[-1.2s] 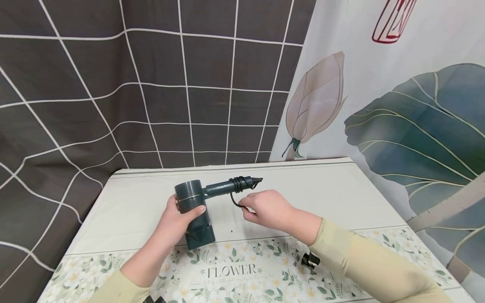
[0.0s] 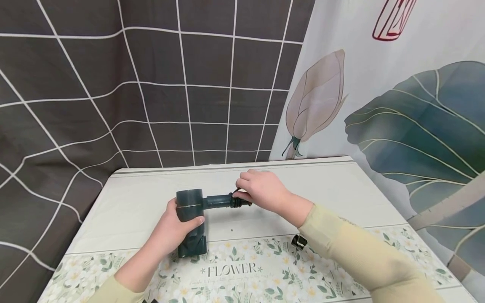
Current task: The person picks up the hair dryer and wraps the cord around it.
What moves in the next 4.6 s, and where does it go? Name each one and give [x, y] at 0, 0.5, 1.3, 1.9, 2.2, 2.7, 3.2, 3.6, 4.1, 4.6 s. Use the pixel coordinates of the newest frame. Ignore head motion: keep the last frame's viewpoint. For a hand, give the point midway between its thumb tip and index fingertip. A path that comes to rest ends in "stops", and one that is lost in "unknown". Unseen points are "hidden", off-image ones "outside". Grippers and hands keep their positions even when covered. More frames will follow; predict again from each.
dark green hair dryer with black cord: [196, 212] [195, 215] [200, 218] [204, 210] [205, 206] [200, 204] [197, 204] [196, 205] [198, 212] [201, 218]
left hand: [191, 209] [192, 211] [199, 212] [201, 206] [202, 203] [195, 201] [192, 199] [191, 202] [194, 208] [199, 213]
right hand: [241, 193] [239, 189] [242, 182] [247, 194] [243, 196] [236, 206] [237, 206] [239, 207] [240, 197] [243, 191]

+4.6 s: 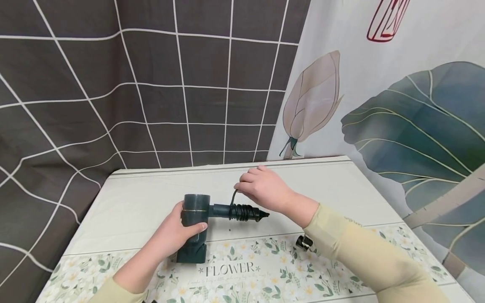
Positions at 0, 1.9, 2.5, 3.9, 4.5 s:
dark green hair dryer with black cord: [199, 218] [205, 214] [207, 209] [214, 207] hidden
left hand: [197, 212] [204, 209] [205, 205] [214, 205] unknown
right hand: [240, 190] [239, 214] [234, 210] [237, 214] unknown

